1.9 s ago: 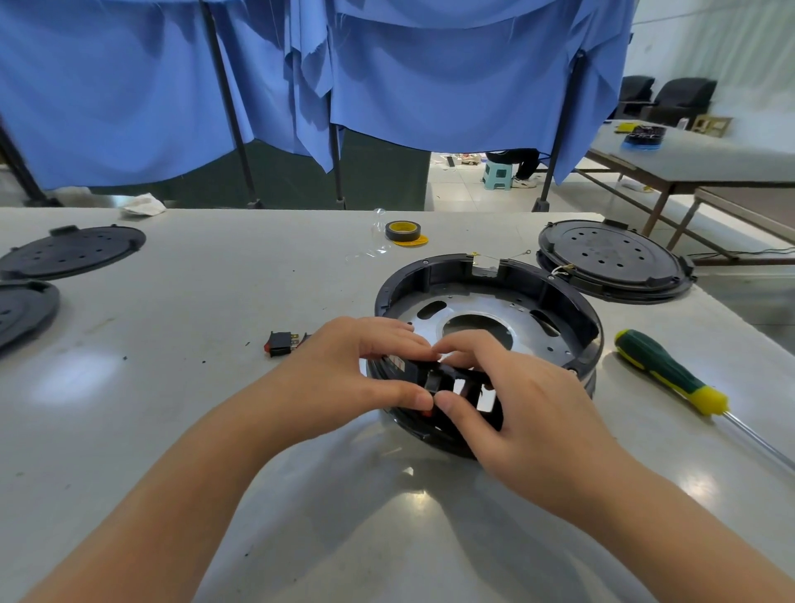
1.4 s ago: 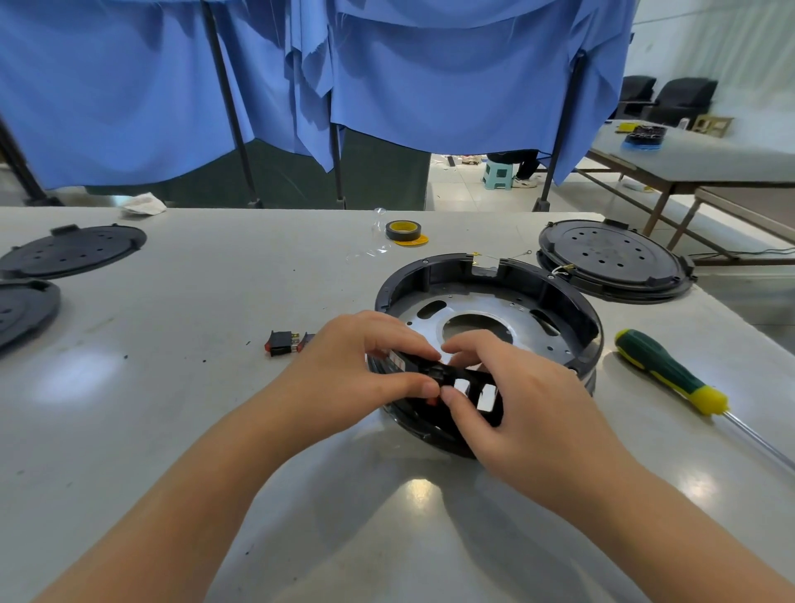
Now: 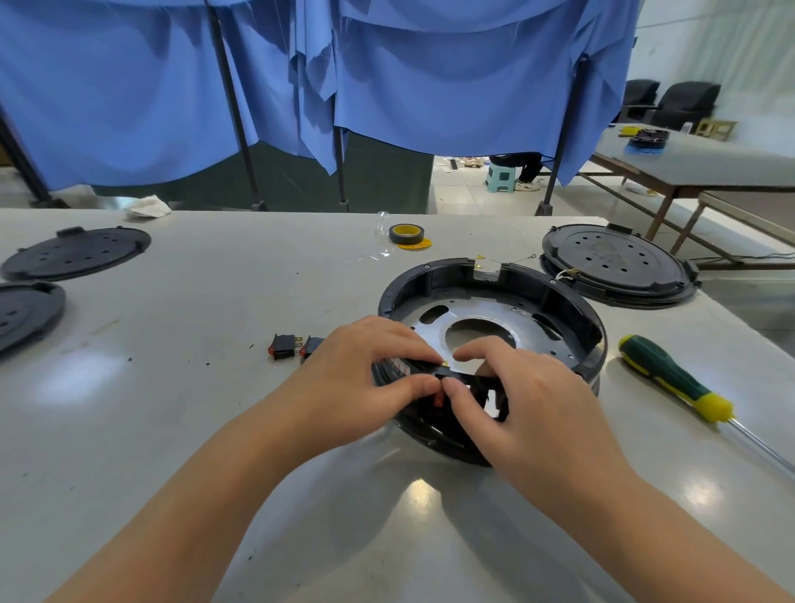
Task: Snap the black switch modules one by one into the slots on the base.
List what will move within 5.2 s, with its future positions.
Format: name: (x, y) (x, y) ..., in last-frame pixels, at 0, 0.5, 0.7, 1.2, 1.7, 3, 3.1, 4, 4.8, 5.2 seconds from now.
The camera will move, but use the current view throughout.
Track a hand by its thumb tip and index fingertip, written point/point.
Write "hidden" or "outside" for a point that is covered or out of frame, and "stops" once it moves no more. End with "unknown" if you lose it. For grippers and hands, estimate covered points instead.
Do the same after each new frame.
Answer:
black switch module with red rocker: (283, 346) (288, 342) (286, 340) (342, 299) (468, 399) (475, 409) (477, 410) (477, 404) (471, 398) (466, 393)
left hand: (434, 375)/(450, 357) (281, 336)/(271, 324) (283, 333)/(279, 325) (335, 293)/(340, 283) (476, 413)/(464, 396) (482, 425)/(456, 411) (487, 429)/(459, 414) (483, 419)/(458, 408) (483, 418)/(460, 369) (485, 405)/(464, 371)
right hand: (448, 382)/(456, 363) (497, 378)/(491, 384) (490, 387)/(490, 402) (490, 395)/(487, 406) (488, 392)/(484, 401) (489, 388)/(484, 399) (489, 389)/(484, 398) (488, 388)/(485, 401) (474, 393)/(482, 399) (475, 386)/(481, 400)

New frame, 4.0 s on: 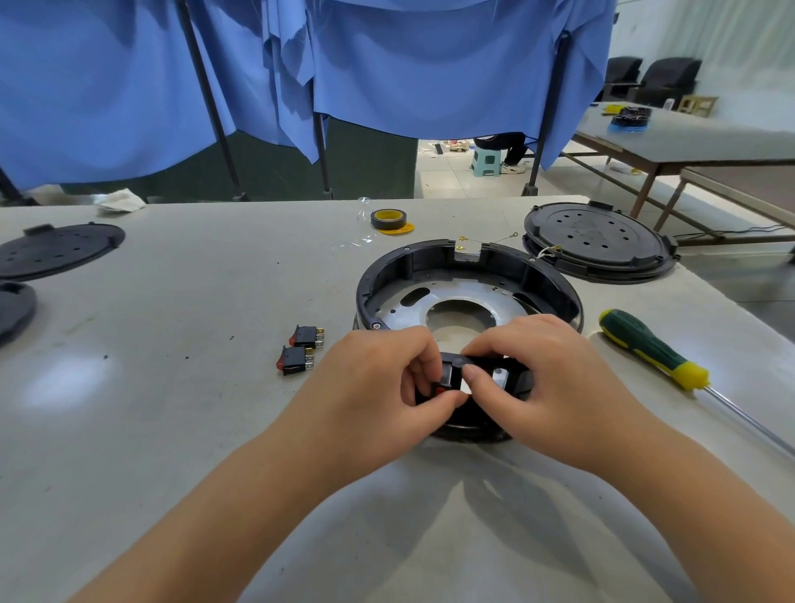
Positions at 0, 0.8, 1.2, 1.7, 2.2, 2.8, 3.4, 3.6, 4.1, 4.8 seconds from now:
black switch module with red rocker: (447, 379) (441, 374) (437, 370) (441, 380) (441, 380) (439, 380) (426, 369) stops
black switch module with red rocker: (293, 359) (293, 359) (293, 359) (293, 359) (293, 359) (293, 359) (292, 353) (291, 351) (318, 307) (432, 353)
left hand: (462, 397)/(436, 387) (461, 395)/(439, 349) (463, 383)/(443, 351) (428, 362)/(443, 343) (430, 376)/(442, 342) (433, 359)/(443, 341) (302, 322)/(284, 316) (303, 335)/(268, 364) (349, 304)/(326, 294) (452, 365)/(443, 344)
right hand: (465, 366)/(464, 379) (451, 371)/(462, 378) (452, 364)/(461, 379) (458, 383)/(464, 379) (457, 385)/(473, 385) (457, 369)/(477, 385) (483, 374)/(479, 367) (479, 379)/(477, 371) (465, 367)/(466, 356) (463, 366)/(466, 357)

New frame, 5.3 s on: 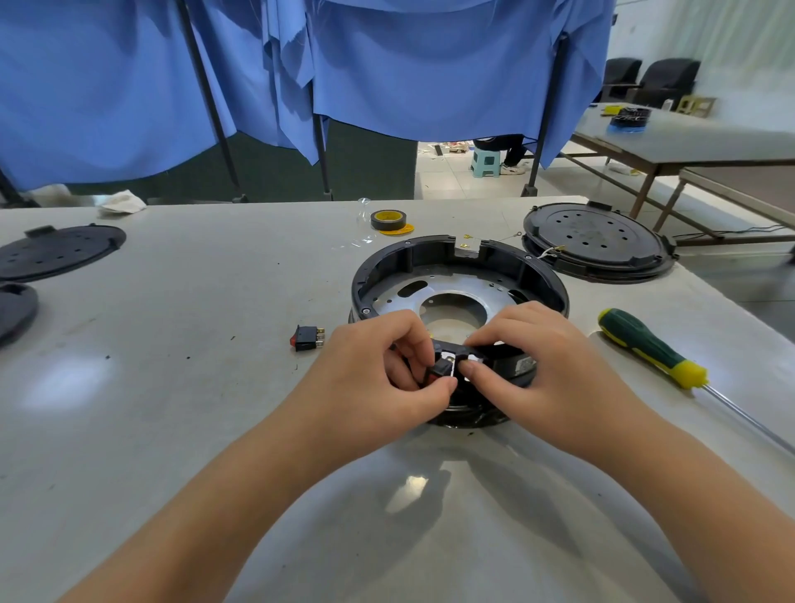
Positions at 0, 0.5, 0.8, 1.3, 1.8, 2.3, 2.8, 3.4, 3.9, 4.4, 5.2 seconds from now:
black switch module with red rocker: (306, 337) (306, 337) (306, 337) (306, 337) (306, 337) (306, 337) (306, 337) (306, 337) (306, 337) (306, 337) (324, 310)
left hand: (451, 384)/(428, 374) (465, 386)/(436, 379) (461, 382)/(436, 374) (468, 372)/(432, 363) (466, 378)/(432, 342) (437, 355)/(440, 335) (435, 348)/(441, 330) (433, 375)/(440, 338) (431, 375)/(434, 340) (434, 353)/(438, 339) (308, 326)/(299, 326)
right hand: (465, 365)/(464, 357) (465, 364)/(465, 358) (464, 365)/(463, 357) (462, 363)/(461, 360) (454, 365)/(458, 358) (457, 362)/(461, 360) (454, 358)/(463, 361) (456, 386)/(466, 364) (459, 382)/(466, 367) (455, 356)/(463, 367) (455, 357)/(458, 361)

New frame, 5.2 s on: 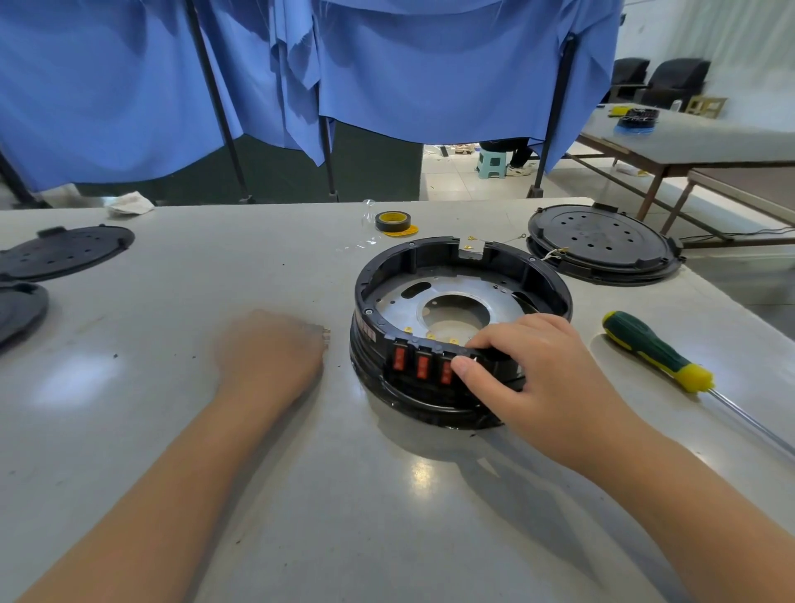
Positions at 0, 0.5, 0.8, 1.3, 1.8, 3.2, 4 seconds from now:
black switch module with red rocker: (326, 311) (338, 295) (422, 329) (469, 374) (468, 381) (466, 369) (470, 372)
left hand: (311, 327)/(303, 326) (333, 289)/(331, 281) (421, 330)/(417, 318) (476, 391)/(465, 373) (480, 398)/(462, 382) (467, 373)/(460, 363) (460, 358)/(461, 344)
right hand: (457, 359)/(460, 363) (478, 358)/(463, 360) (486, 363)/(468, 361) (486, 364)/(465, 357) (493, 365)/(465, 356) (476, 366)/(455, 346) (475, 355)/(460, 337)

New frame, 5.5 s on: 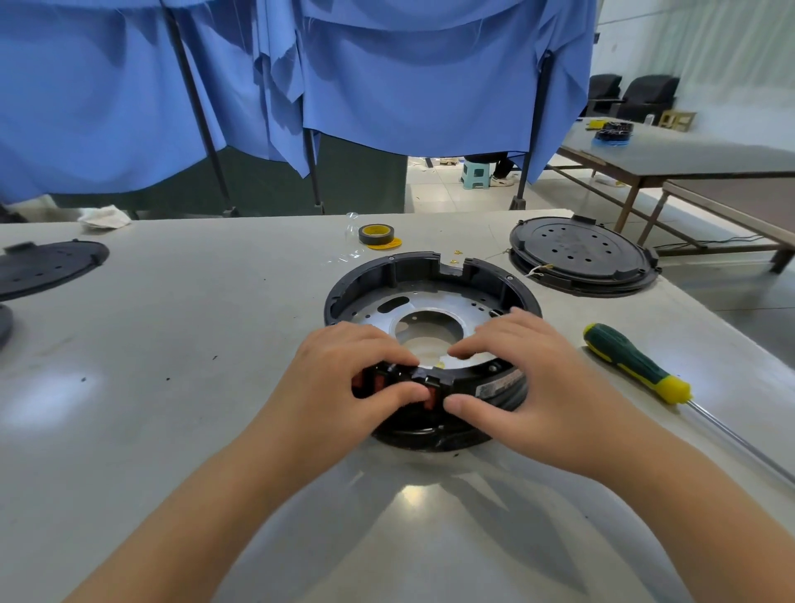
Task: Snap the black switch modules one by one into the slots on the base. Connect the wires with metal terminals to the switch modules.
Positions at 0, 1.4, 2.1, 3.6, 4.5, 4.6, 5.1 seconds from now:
round black base with metal plate: (432, 347) (384, 368) (378, 376) stops
small black power socket: hidden (510, 302) (515, 290) (479, 316) (479, 316) (479, 316) (481, 328)
left hand: (433, 388)/(422, 368) (416, 372)/(343, 401) (406, 383)/(329, 400) (481, 321)/(481, 322) (481, 321)/(475, 317) (483, 322)/(475, 318) (482, 322)/(475, 330)
right hand: (445, 399)/(442, 356) (525, 294)/(515, 283) (521, 289)/(514, 278) (481, 304)/(472, 291) (482, 303)/(477, 286) (483, 306)/(477, 290) (479, 300)/(476, 284)

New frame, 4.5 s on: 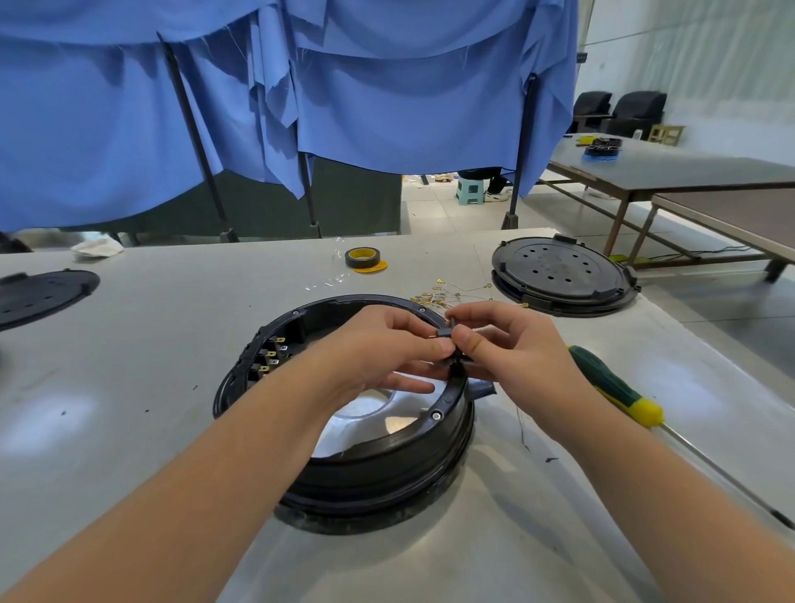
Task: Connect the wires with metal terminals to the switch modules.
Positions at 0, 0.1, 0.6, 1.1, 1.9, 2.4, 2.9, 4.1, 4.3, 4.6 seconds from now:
round black base with metal plate: (348, 407) (348, 407) (348, 407) (348, 407) (348, 407) (348, 407) (354, 407) (428, 409) stops
small black power socket: (451, 343) (451, 344) (454, 355) (455, 355) (457, 364) (458, 362) (460, 366) (521, 364) (521, 364) hidden
left hand: (452, 349)/(447, 344) (454, 350)/(447, 346) (454, 349)/(448, 357) (453, 348)/(451, 360) (447, 364)/(453, 371) (450, 361)/(453, 371) (468, 357)/(463, 375) (344, 293)/(347, 291) (345, 301)/(357, 317) (344, 299)/(355, 313)
right hand: (452, 331)/(446, 314) (454, 334)/(447, 318) (451, 328)/(449, 311) (450, 331)/(443, 326) (446, 343)/(446, 325) (458, 346)/(447, 330) (481, 365)/(452, 334) (481, 293)/(473, 290) (452, 292)/(449, 293) (441, 301)/(443, 295)

